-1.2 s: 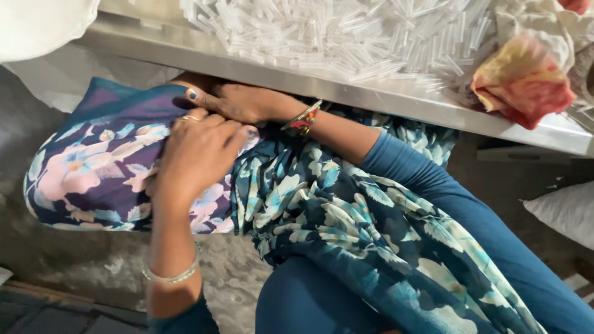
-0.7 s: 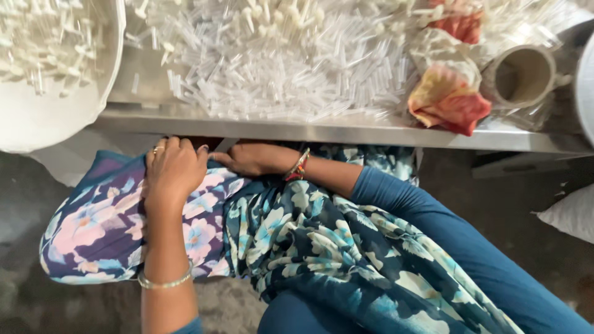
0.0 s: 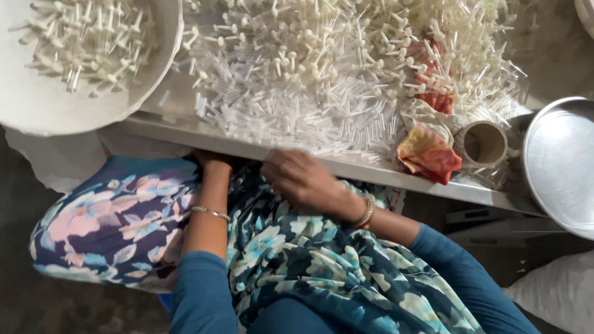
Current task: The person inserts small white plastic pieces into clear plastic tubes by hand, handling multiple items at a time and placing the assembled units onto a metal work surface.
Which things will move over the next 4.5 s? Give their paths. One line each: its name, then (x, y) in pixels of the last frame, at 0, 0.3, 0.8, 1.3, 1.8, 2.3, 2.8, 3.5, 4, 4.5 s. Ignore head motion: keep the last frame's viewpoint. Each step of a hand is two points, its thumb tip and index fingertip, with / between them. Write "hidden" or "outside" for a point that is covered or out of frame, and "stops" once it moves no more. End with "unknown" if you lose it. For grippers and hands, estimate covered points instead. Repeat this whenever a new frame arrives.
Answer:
heap of white plastic pins: (302, 39) (302, 39) (302, 39) (302, 39) (302, 39) (302, 39) (302, 39) (302, 39) (308, 18) (315, 13)
left hand: (229, 130)/(214, 120) (231, 132)/(222, 127) (251, 163)/(251, 162) (267, 162)/(267, 149) (267, 161)/(268, 149) (252, 188)/(247, 174) (239, 22)/(240, 18) (271, 4)/outside (306, 65)/outside (309, 69)/outside
right hand: (277, 190)/(267, 172) (299, 169)/(289, 147) (288, 174)/(283, 153) (277, 170)/(271, 149) (280, 174)/(273, 151) (293, 169)/(283, 144) (289, 166)/(281, 142) (288, 165)/(281, 141) unknown

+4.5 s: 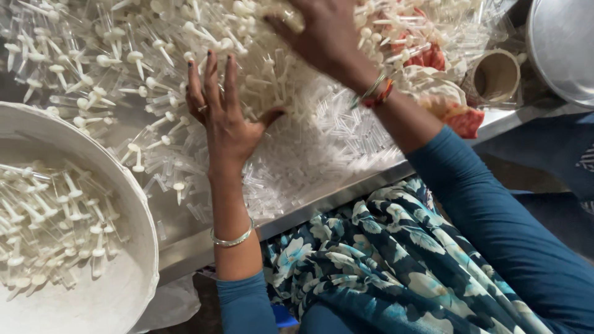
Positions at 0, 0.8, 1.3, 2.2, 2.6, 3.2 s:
heap of white plastic pins: (255, 51) (278, 86) (301, 98) stops
small bunch of white plastic pins: hidden hidden (323, 148) (311, 147) (296, 169) (322, 158)
left hand: (287, 113)/(229, 56) (229, 90)/(199, 61) (313, 146)/(301, 130) (332, 158)/(310, 143) (314, 156)/(306, 150) (317, 161)/(321, 137)

